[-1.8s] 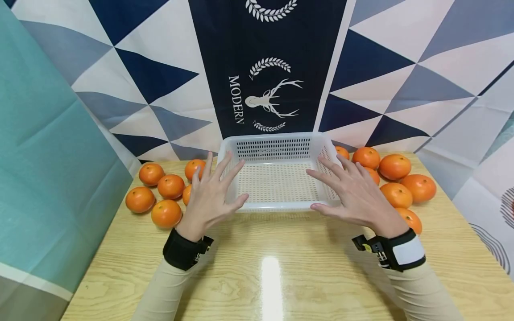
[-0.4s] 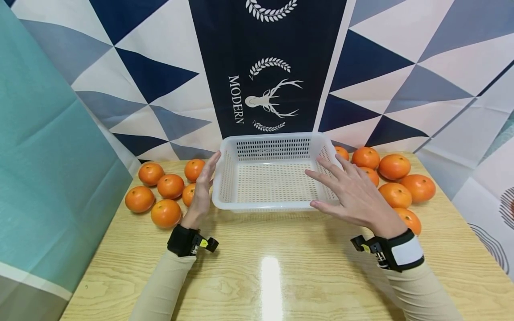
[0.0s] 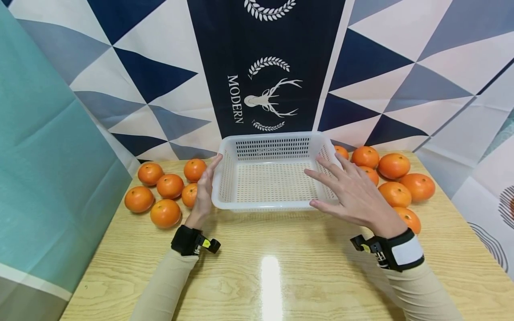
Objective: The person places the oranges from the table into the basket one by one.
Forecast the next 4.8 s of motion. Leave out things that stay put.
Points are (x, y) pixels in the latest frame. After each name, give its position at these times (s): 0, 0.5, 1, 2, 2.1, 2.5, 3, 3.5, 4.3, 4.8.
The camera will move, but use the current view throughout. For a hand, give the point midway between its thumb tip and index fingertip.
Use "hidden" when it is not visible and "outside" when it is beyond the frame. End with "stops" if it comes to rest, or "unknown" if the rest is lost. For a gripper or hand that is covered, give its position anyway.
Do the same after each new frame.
orange: (406, 221) (406, 221) (406, 221) (406, 221) (406, 221) (406, 221) (406, 221) (393, 221) (394, 207) (389, 181)
left hand: (222, 164) (226, 168) (228, 176) stops
right hand: (318, 187) (317, 187) (317, 189) (382, 179) (386, 186) (390, 209) (393, 216) (396, 218) (396, 207) (395, 183)

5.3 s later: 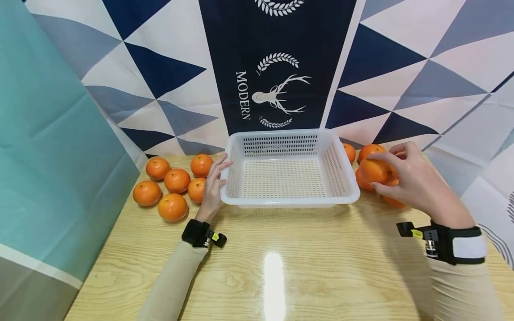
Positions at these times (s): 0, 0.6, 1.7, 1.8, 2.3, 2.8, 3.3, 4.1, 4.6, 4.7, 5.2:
orange: (377, 169) (364, 141) (324, 130) (321, 130) (311, 141) (309, 153) (311, 158) stops
right hand: (381, 173) (366, 143) (327, 132) (324, 132) (314, 144) (313, 155) (313, 160) (311, 162) (310, 154) (309, 151) (313, 146)

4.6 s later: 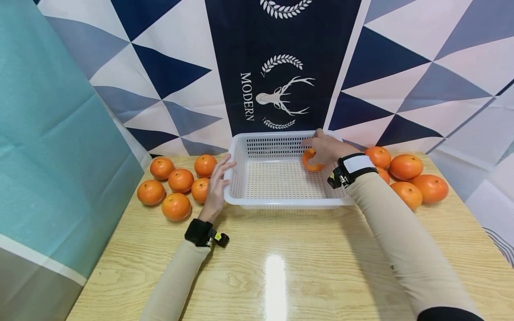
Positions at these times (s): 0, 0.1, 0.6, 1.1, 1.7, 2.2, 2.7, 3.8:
right hand: (313, 155) (313, 152) (317, 148) (334, 140) (352, 142) (355, 148) (348, 154) (342, 159)

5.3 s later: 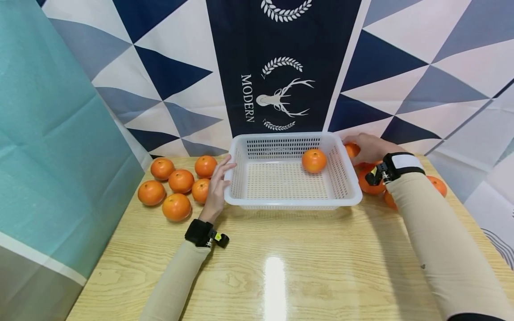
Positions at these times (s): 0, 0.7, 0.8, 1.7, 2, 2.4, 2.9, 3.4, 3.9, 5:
orange: (351, 151) (360, 137) (361, 136) (330, 134) (316, 136) (299, 138) (290, 138) (284, 144) (283, 153) (285, 163)
right hand: (350, 157) (361, 142) (362, 141) (332, 137) (320, 141) (302, 141) (292, 142) (287, 147) (285, 158) (287, 166)

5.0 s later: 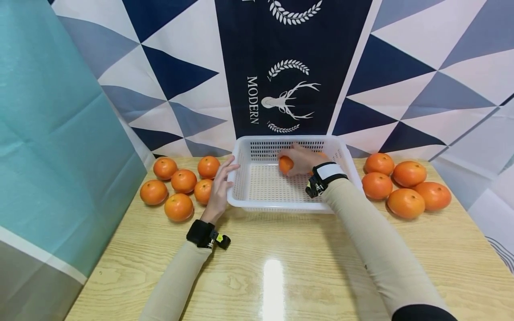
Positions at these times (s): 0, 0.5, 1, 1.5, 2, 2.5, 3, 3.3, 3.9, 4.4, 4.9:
right hand: (291, 169) (290, 169) (289, 169) (290, 169) (290, 161) (301, 154) (322, 146) (340, 143) (376, 150) (384, 154) (376, 161)

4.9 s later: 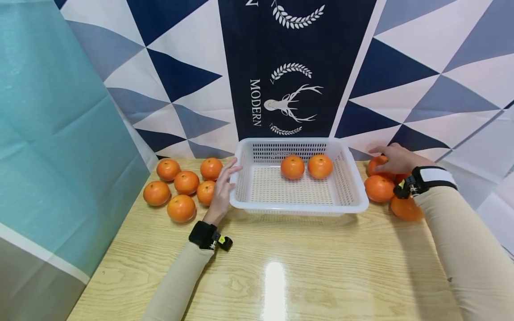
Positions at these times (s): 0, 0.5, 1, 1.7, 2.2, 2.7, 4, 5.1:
orange: (381, 168) (380, 168) (379, 168) (380, 167) (382, 157) (379, 147) (328, 143) (279, 148)
right hand: (378, 163) (376, 167) (375, 169) (378, 168) (379, 157) (378, 145) (329, 144) (279, 152)

